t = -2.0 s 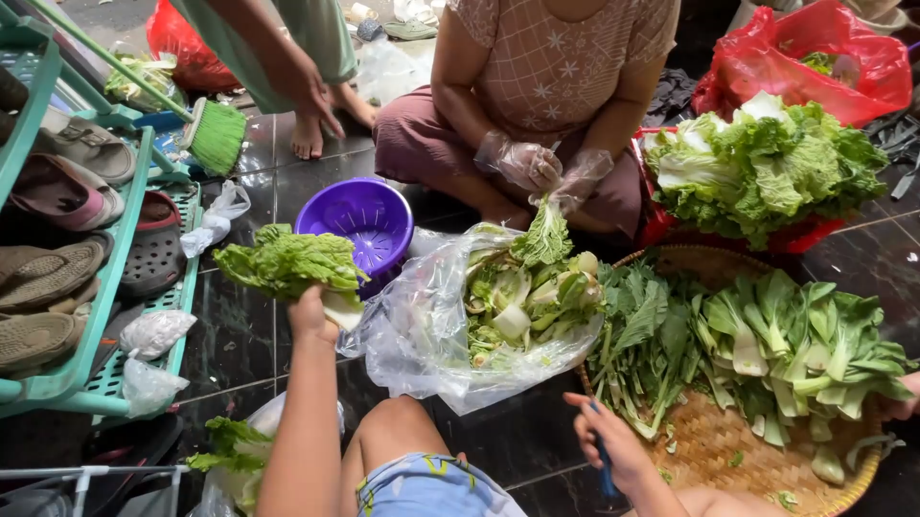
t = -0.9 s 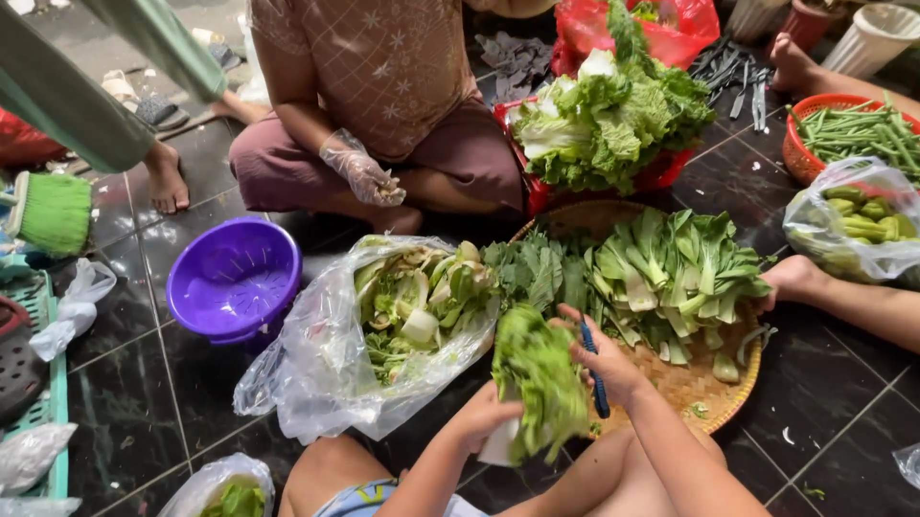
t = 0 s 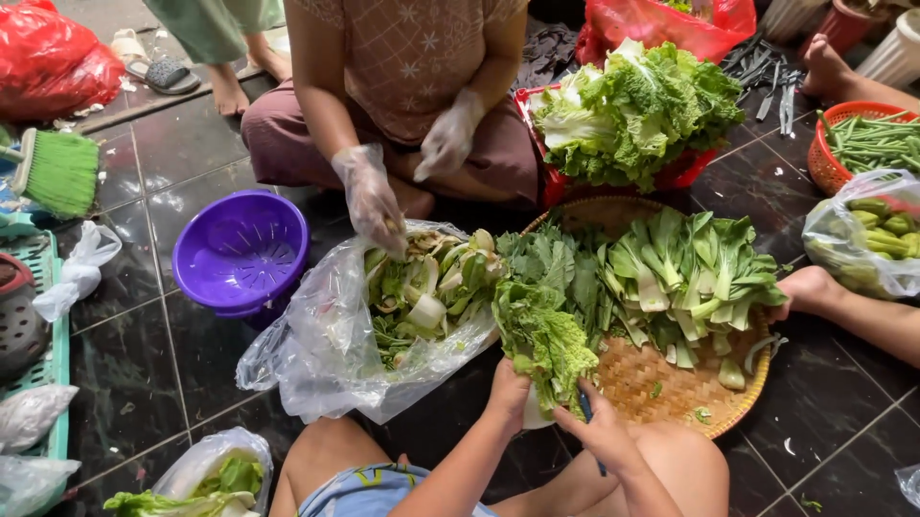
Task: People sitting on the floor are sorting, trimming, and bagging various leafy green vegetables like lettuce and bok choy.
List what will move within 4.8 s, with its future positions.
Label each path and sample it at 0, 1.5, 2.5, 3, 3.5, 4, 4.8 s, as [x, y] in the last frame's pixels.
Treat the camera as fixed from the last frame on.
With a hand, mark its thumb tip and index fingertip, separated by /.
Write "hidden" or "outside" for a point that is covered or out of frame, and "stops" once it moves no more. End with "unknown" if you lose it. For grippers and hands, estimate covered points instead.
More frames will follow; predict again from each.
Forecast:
blue-handled knife: [588, 412] [610, 384] [573, 369] [556, 356] [563, 390] [579, 441] [638, 355]
bunch of ruffled napa cabbage leaves: [543, 349] [531, 361] [506, 379] [509, 390] [508, 405] [511, 352] [572, 372]
left hand: [552, 353]/[546, 337] [505, 370]/[481, 373] [507, 405]/[499, 373] [511, 422]/[506, 390] [503, 416]/[505, 408] [522, 373]/[517, 357] [560, 390]/[568, 370]
right hand: [556, 410]/[581, 378] [575, 369]/[592, 369] [538, 390]/[541, 374] [531, 362]/[535, 348] [536, 380]/[538, 348] [560, 408]/[562, 376] [596, 395]/[620, 298]

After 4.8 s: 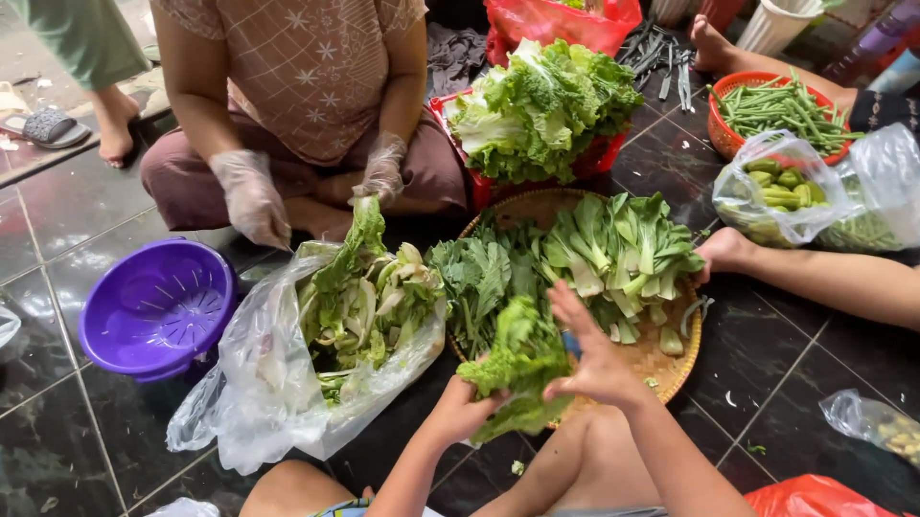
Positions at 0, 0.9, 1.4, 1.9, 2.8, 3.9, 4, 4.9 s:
blue-handled knife: [571, 345] [605, 103] [614, 142] [709, 327] [702, 312] [351, 479] [356, 472] [455, 346]
bunch of ruffled napa cabbage leaves: [519, 371] [601, 22] [579, 79] [579, 79] [579, 79] hidden hidden hidden
right hand: [538, 391]/[547, 293] [609, 20]/[624, 23] [579, 58]/[631, 55] [694, 330]/[694, 331] [690, 301]/[700, 311] [317, 503]/[330, 502] [326, 501]/[338, 500] [435, 355]/[432, 341]

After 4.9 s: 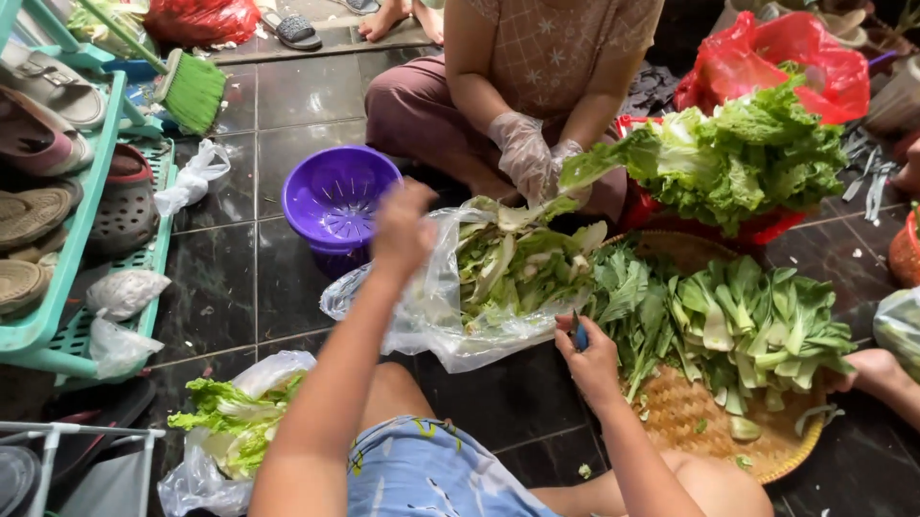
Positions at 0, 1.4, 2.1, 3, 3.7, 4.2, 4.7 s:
blue-handled knife: [579, 333] [594, 366] [574, 302] [580, 234] [592, 234] [566, 274] [544, 307]
long napa cabbage leaf: hidden hidden [513, 260] [518, 267] [527, 259] [517, 272] [508, 283]
left hand: [426, 222]/[431, 195] [491, 256]/[496, 257] [510, 264]/[514, 263] [514, 364]/[513, 348] [520, 226]/[523, 213] [512, 244]/[521, 227] [504, 256]/[516, 250]
right hand: [558, 333]/[559, 320] [571, 360]/[575, 346] [533, 301]/[544, 266] [564, 232]/[574, 215] [584, 220]/[592, 201] [535, 251]/[537, 229] [530, 239]/[525, 238]

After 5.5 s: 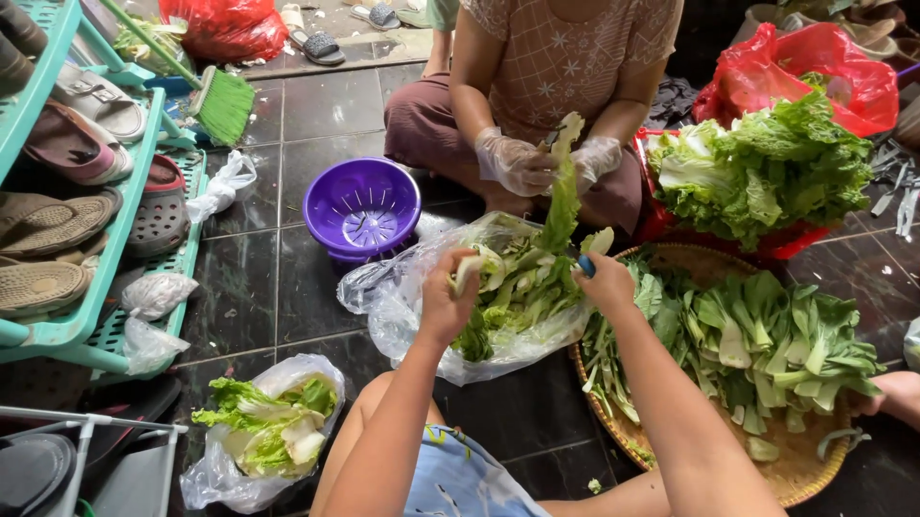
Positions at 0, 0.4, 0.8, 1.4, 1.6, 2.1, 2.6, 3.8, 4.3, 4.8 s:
blue-handled knife: [585, 264] [621, 242] [614, 226] [547, 302] [539, 304] [534, 321] [543, 333] [531, 267] [519, 278] [501, 324]
long napa cabbage leaf: [471, 309] [477, 315] [490, 288] [483, 296] [487, 295] [480, 302] [466, 299] [485, 299] [495, 308] [488, 318]
left hand: [482, 271]/[478, 255] [488, 274]/[492, 271] [526, 251]/[512, 229] [511, 250]/[508, 245] [511, 258]/[508, 256] [500, 264]/[493, 261] [481, 251]/[473, 246] [490, 256]/[486, 254] [501, 275]/[495, 260] [486, 307]/[484, 281]
right hand: [574, 274]/[585, 256] [603, 247]/[599, 232] [583, 229]/[575, 210] [534, 264]/[535, 245] [524, 261]/[533, 238] [510, 260]/[509, 275] [527, 258]/[529, 261] [502, 269]/[513, 258] [500, 281]/[508, 260] [493, 304]/[496, 311]

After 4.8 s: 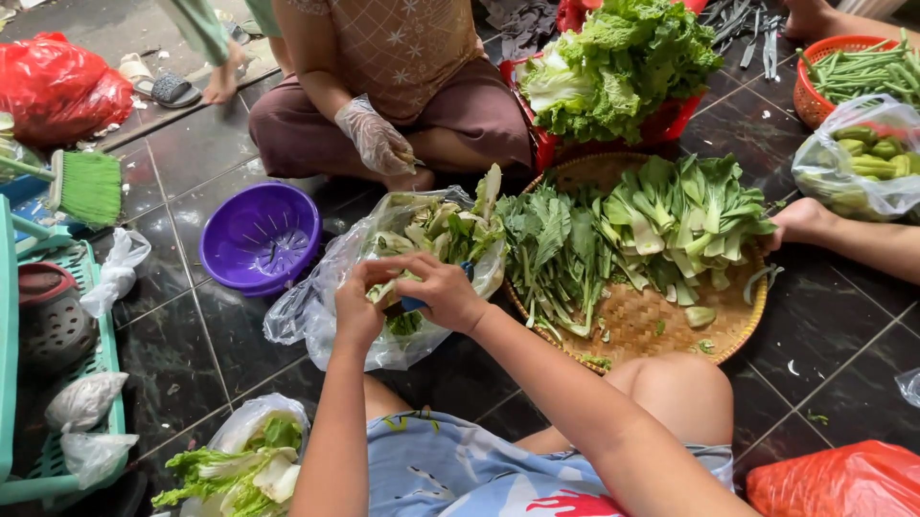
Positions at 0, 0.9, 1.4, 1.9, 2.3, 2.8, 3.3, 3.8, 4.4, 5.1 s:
blue-handled knife: [410, 303] [749, 269] [718, 291] [509, 334] [513, 324] [514, 335] [513, 338] [515, 334] [515, 334] [485, 275]
long napa cabbage leaf: [398, 302] [643, 264] [664, 323] stops
broad napa cabbage leaf: hidden hidden hidden hidden hidden [351, 202] [351, 202] [384, 223] [325, 186] [313, 247]
left hand: [403, 290]/[391, 267] [367, 379]/[367, 364] [380, 374]/[376, 360] [443, 351]/[438, 361] [424, 336]/[426, 326] [438, 336]/[434, 329] [470, 271]/[459, 237] [444, 276]/[433, 230] [377, 202]/[385, 203] [351, 214]/[350, 206]
right hand: [397, 288]/[399, 293] [726, 242]/[737, 244] [691, 294]/[717, 283] [503, 343]/[482, 313] [501, 329]/[491, 320] [506, 338]/[499, 330] [509, 345]/[493, 322] [505, 340]/[494, 323] [503, 339]/[495, 321] [473, 282]/[471, 262]

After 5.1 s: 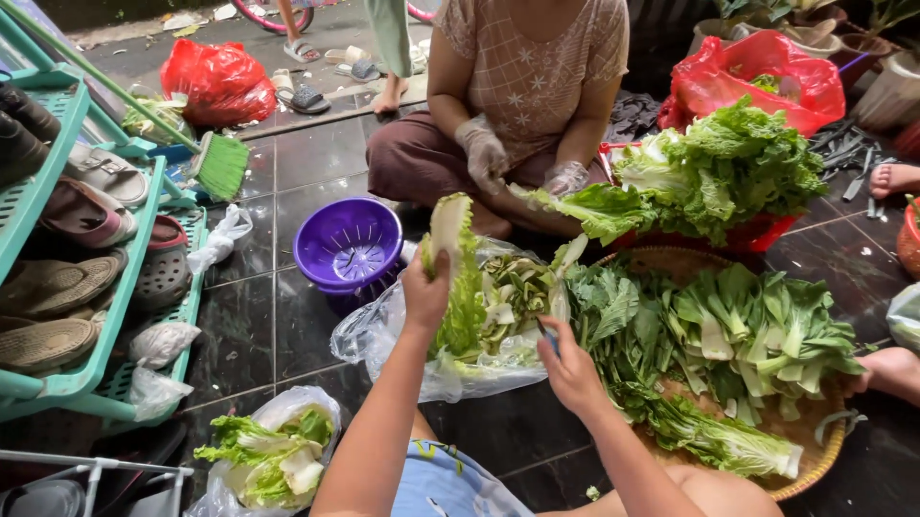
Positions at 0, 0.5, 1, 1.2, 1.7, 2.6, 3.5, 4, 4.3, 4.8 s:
blue-handled knife: [551, 337] [493, 277] [493, 271] [490, 275] [520, 288] [581, 314] [809, 455] [517, 389] [533, 415] [484, 372]
broad napa cabbage leaf: [456, 276] [473, 301] [472, 299] [466, 306] [468, 312] [520, 338] [720, 425] stops
left hand: [448, 249]/[447, 242] [479, 270]/[486, 256] [477, 279]/[478, 263] [476, 278]/[479, 266] [476, 295]/[480, 277] [541, 319]/[528, 286] [455, 382]/[465, 382] [467, 397]/[458, 377] [489, 435]/[481, 403] [467, 430]/[475, 414]
right hand: [539, 341]/[539, 322] [496, 287]/[514, 245] [490, 272]/[498, 264] [489, 281]/[497, 271] [492, 279]/[494, 279] [548, 317]/[550, 310] [770, 435]/[780, 426] [510, 400]/[490, 369] [535, 424]/[523, 407] [472, 388]/[466, 364]

